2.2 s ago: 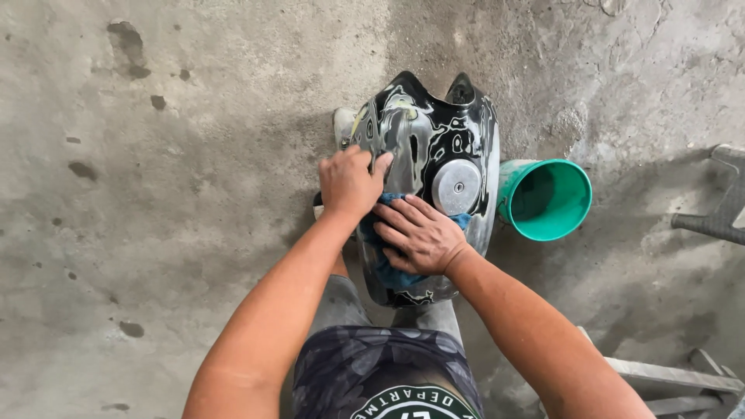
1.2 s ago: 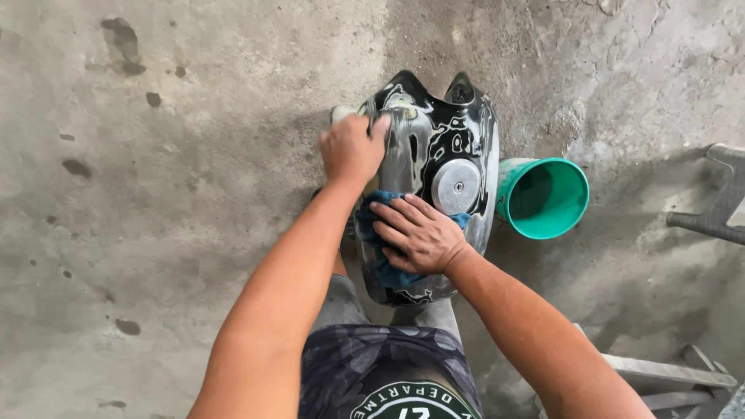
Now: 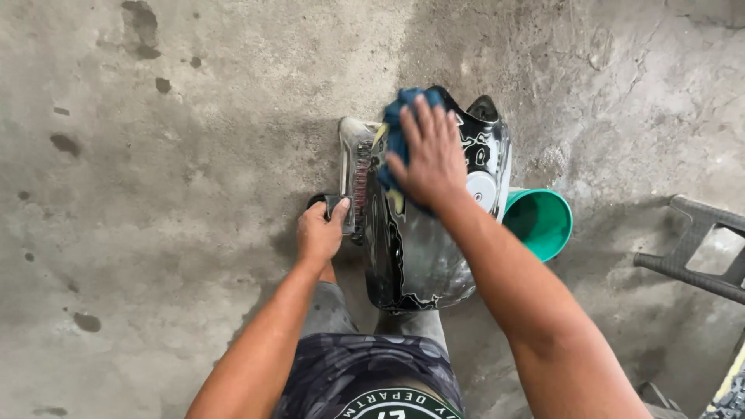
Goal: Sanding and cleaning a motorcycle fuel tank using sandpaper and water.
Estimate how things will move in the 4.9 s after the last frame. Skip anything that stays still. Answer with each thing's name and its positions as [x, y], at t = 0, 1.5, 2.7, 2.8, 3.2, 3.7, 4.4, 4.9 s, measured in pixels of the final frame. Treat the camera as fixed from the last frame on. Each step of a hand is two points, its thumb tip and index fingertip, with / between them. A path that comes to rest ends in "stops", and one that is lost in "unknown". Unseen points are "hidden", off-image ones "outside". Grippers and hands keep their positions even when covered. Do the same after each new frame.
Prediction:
blue cloth rag: [405, 134] [446, 277] [482, 368] [479, 371] [538, 363] [578, 255] [533, 200] [511, 173]
folded dark sandpaper piece: [336, 209] [343, 307] [387, 365] [390, 365] [424, 345] [529, 331] [544, 288] [498, 222]
left hand: [346, 203]/[335, 214] [355, 313]/[332, 306] [395, 374]/[388, 359] [399, 373]/[391, 359] [432, 352]/[422, 344] [540, 335]/[525, 326] [555, 287]/[542, 285] [500, 220]/[493, 225]
right hand: [387, 154]/[407, 106] [465, 291]/[464, 271] [498, 394]/[504, 381] [499, 393]/[504, 380] [554, 383]/[556, 372] [589, 289]/[603, 277] [555, 290]/[550, 289] [513, 205]/[518, 196]

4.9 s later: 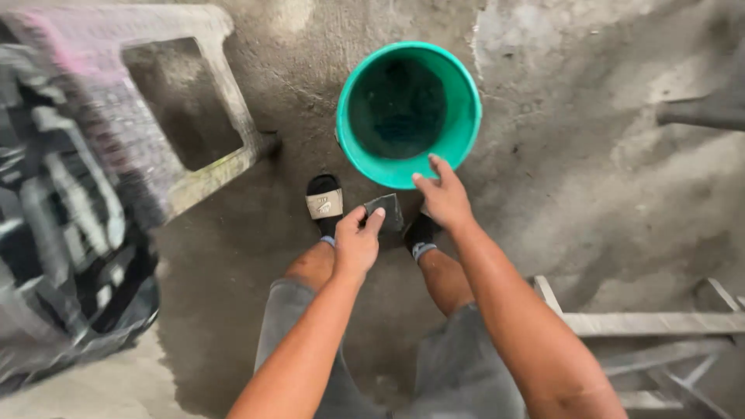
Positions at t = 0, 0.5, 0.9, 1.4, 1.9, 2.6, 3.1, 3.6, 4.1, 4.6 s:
blue cloth rag: [402, 126] [397, 162] [393, 197] [395, 205] [397, 213] outside outside outside outside outside
folded dark sandpaper piece: [383, 214] [388, 185] [381, 200] [360, 187] [375, 223] [469, 410] outside outside outside [60, 408]
left hand: [382, 212]/[380, 222] [382, 184]/[380, 179] [386, 201]/[393, 193] [356, 191]/[359, 179] [379, 221]/[377, 204] outside/[494, 398] outside outside outside [43, 408]/[60, 395]
right hand: [416, 176]/[431, 157] [416, 162]/[417, 160] [379, 208]/[384, 187] [381, 146]/[388, 130] [405, 227]/[399, 201] [546, 418]/outside outside outside outside outside

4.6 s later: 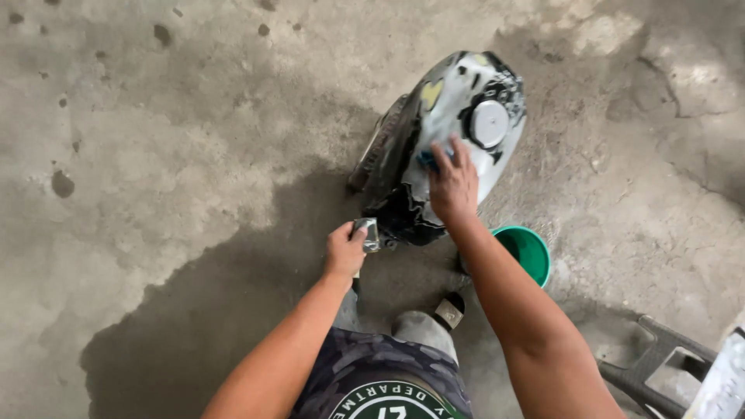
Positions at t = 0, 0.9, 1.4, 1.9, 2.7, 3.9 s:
blue cloth rag: [435, 156] [434, 130] [433, 117] [439, 155] [475, 125] [468, 117]
folded dark sandpaper piece: [365, 234] [346, 213] [357, 204] [372, 170] [400, 145] [415, 104]
left hand: [365, 228]/[368, 228] [342, 205]/[347, 210] [356, 196]/[359, 201] [377, 161]/[374, 166] [410, 140]/[397, 146] [425, 101]/[412, 112]
right hand: [423, 173]/[428, 148] [392, 178]/[379, 156] [409, 134]/[408, 111] [432, 163]/[455, 144] [457, 123]/[485, 122] [437, 117]/[474, 111]

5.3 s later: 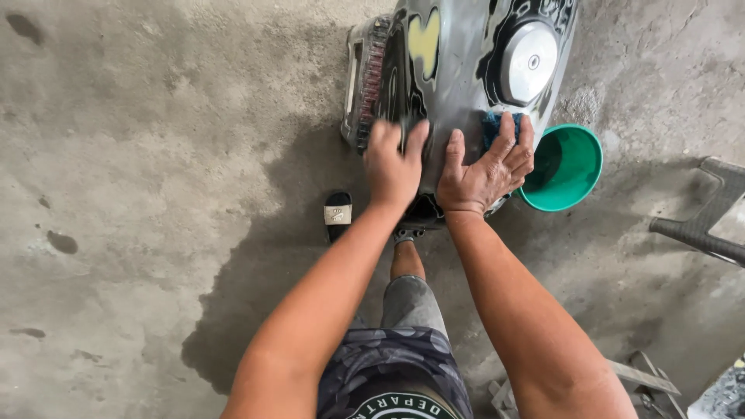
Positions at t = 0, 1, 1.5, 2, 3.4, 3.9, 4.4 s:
folded dark sandpaper piece: [406, 132] [408, 164] [396, 168] [400, 167] [412, 180] [402, 177] [409, 111]
left hand: [427, 131]/[407, 143] [428, 160]/[405, 171] [412, 162]/[397, 167] [418, 161]/[401, 164] [430, 177]/[403, 186] [417, 173]/[393, 182] [433, 101]/[408, 111]
right hand: [454, 134]/[508, 114] [452, 136]/[504, 116] [449, 135]/[501, 115] [455, 137]/[497, 116] [454, 138]/[496, 116] [451, 141]/[491, 119] [450, 139]/[490, 117]

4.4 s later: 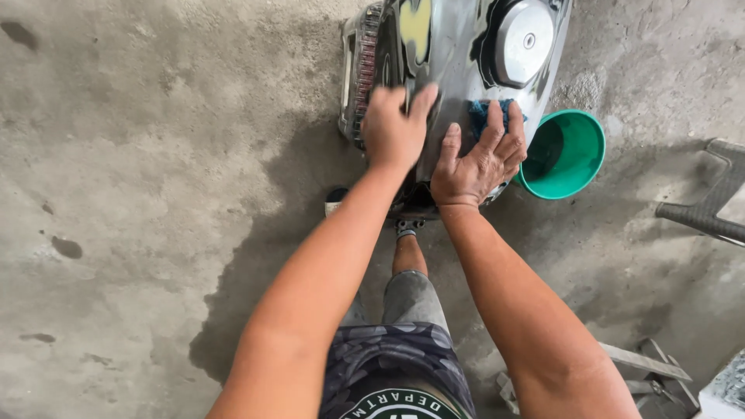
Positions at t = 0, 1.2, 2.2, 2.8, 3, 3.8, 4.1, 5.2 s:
blue cloth rag: [491, 116] [476, 143] [446, 115] [463, 102] [461, 100] [466, 93] stops
folded dark sandpaper piece: [409, 100] [345, 193] [460, 2] outside [443, 23] [451, 2] [444, 28] [447, 26]
left hand: [434, 88]/[409, 100] [357, 186]/[341, 190] [486, 1]/outside [481, 0]/outside [473, 27]/[440, 27] [481, 3]/[450, 2] [474, 25]/[447, 23] [472, 27]/[447, 24]
right hand: [452, 129]/[495, 103] [441, 164]/[474, 135] [404, 173]/[386, 144] [405, 153]/[395, 122] [406, 152]/[395, 124] [405, 145]/[397, 114] stops

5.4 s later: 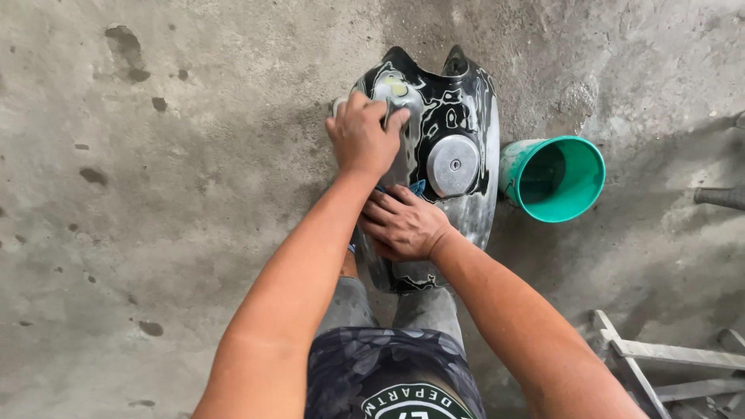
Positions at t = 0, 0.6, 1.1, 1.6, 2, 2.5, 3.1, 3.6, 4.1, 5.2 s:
folded dark sandpaper piece: [387, 118] [390, 143] [388, 123] [384, 113] [388, 134] [392, 157] [393, 139] [392, 158] [390, 129] [381, 115]
left hand: [405, 113]/[388, 116] [408, 140]/[393, 136] [407, 117]/[388, 126] [401, 110]/[383, 115] [409, 131]/[390, 132] [412, 159]/[391, 154] [414, 140]/[393, 138] [411, 162]/[390, 156] [413, 128]/[390, 131] [401, 108]/[382, 116]

